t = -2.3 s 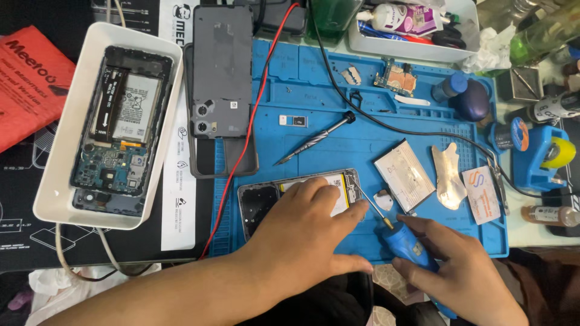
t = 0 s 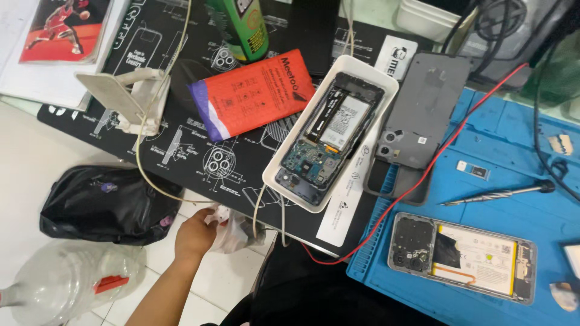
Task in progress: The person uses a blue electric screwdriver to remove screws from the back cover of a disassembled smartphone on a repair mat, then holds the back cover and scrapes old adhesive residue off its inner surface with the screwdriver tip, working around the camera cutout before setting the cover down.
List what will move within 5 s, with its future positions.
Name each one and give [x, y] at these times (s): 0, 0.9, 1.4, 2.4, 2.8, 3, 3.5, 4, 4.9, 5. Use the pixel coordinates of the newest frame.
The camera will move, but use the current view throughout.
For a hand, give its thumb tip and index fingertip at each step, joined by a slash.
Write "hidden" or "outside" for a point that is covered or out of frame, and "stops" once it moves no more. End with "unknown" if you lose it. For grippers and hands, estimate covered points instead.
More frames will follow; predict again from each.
blue electric screwdriver: hidden [576, 309] outside [578, 307] [579, 305] [576, 305] [570, 300] [568, 300] [546, 294] [542, 293]
left hand: [217, 217]/[212, 211] outside/[363, 281] [414, 315]/[385, 221] [418, 291]/[393, 219] [418, 289]/[396, 220] [417, 290]/[394, 219] stops

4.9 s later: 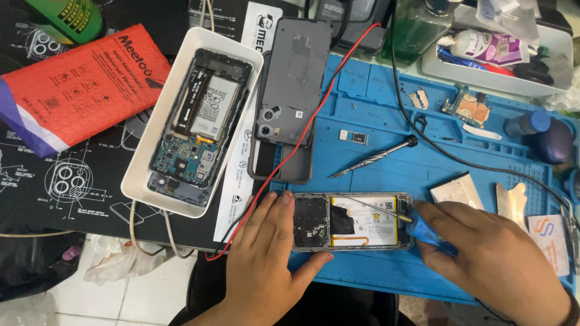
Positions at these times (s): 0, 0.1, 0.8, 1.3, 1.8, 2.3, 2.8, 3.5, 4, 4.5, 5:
blue electric screwdriver: [424, 229] [421, 229] [415, 227] [413, 229] [415, 228] [414, 228] [409, 224] stops
left hand: [327, 255]/[287, 196] [327, 255]/[287, 195] [328, 255]/[292, 193] [333, 260]/[321, 186] [332, 261]/[317, 188] [333, 260]/[315, 189] [335, 262]/[306, 183] [337, 260]/[312, 183] [337, 261]/[312, 182] stops
right hand: [424, 252]/[423, 209] [421, 253]/[419, 210] [415, 249]/[410, 203] [412, 251]/[405, 204] [413, 252]/[407, 206] [412, 251]/[405, 203] [411, 247]/[403, 201] [408, 245]/[401, 199] [410, 244]/[402, 198] [408, 246]/[403, 204] [406, 245]/[402, 204]

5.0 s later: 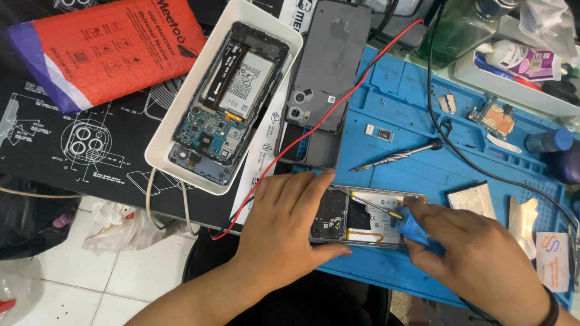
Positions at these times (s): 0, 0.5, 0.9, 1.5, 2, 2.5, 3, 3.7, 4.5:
blue electric screwdriver: [414, 226] [416, 226] [417, 225] [416, 222] [412, 223] [411, 221] [420, 224] [411, 222] outside
left hand: [346, 256]/[327, 172] [347, 257]/[328, 172] [346, 257]/[329, 172] [346, 255]/[328, 169] [346, 255]/[327, 169] [346, 255]/[327, 169] [346, 256]/[327, 170] [347, 257]/[329, 169] outside
right hand: [412, 248]/[413, 207] [412, 250]/[414, 208] [414, 249]/[412, 204] [414, 246]/[409, 197] [408, 243]/[401, 196] [407, 243]/[405, 198] [418, 247]/[414, 197] [407, 242]/[405, 197] outside/[347, 319]

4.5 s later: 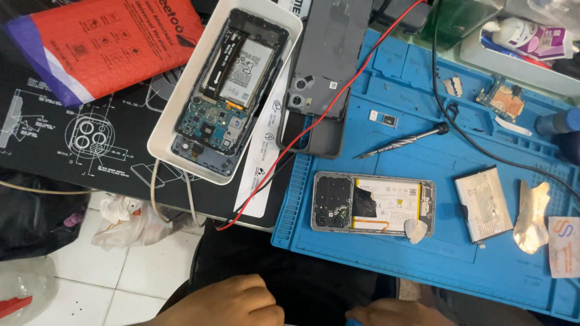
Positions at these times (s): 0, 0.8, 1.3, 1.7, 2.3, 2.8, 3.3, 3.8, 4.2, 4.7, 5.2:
blue electric screwdriver: [353, 322] [397, 302] [424, 289] [386, 298] [377, 297] [375, 298] [372, 297] [374, 292] [375, 294] [372, 289] [371, 290]
left hand: outside/[269, 323] [115, 217]/[101, 231] [166, 243]/[154, 243] [319, 262]/[325, 208] [342, 245]/[338, 179] [347, 246]/[337, 174] [347, 248]/[337, 175] [349, 244]/[336, 176] [349, 244]/[336, 174] [352, 251]/[337, 176] [354, 256]/[337, 175]

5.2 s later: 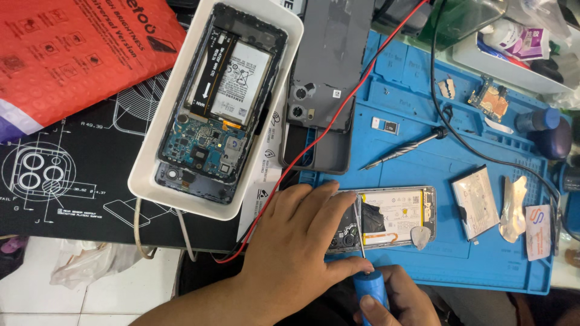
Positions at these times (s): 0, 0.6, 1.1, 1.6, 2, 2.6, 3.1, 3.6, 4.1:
blue electric screwdriver: [370, 290] [382, 299] [370, 310] [368, 308] [365, 306] [364, 301] [365, 304] [364, 300] [363, 308]
left hand: [369, 274]/[348, 193] [369, 283]/[347, 193] [363, 270]/[345, 194] [363, 265]/[344, 195] [364, 264]/[344, 195] [362, 264]/[345, 197] stops
right hand: [368, 294]/[369, 276] [377, 303]/[377, 282] [365, 320]/[368, 295] [361, 314]/[362, 274] [359, 312]/[362, 272] [363, 310]/[364, 273] [359, 311]/[363, 273] [361, 310]/[363, 268] [359, 317]/[363, 277]

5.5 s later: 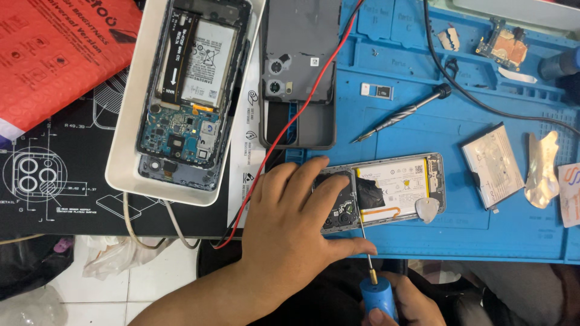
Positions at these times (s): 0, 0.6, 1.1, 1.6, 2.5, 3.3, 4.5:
blue electric screwdriver: [378, 299] [376, 300] [374, 296] [372, 298] [374, 309] [373, 306] [440, 294]
left hand: [370, 253]/[338, 180] [371, 256]/[340, 183] [372, 248]/[339, 180] [373, 246]/[340, 179] [373, 262]/[342, 182] [373, 259]/[342, 182] [363, 264]/[340, 177]
right hand: [372, 306]/[373, 274] [368, 309]/[374, 275] [365, 300]/[372, 271] [363, 301]/[371, 271] [368, 319]/[374, 281] [365, 313]/[374, 278] [424, 305]/[430, 266]

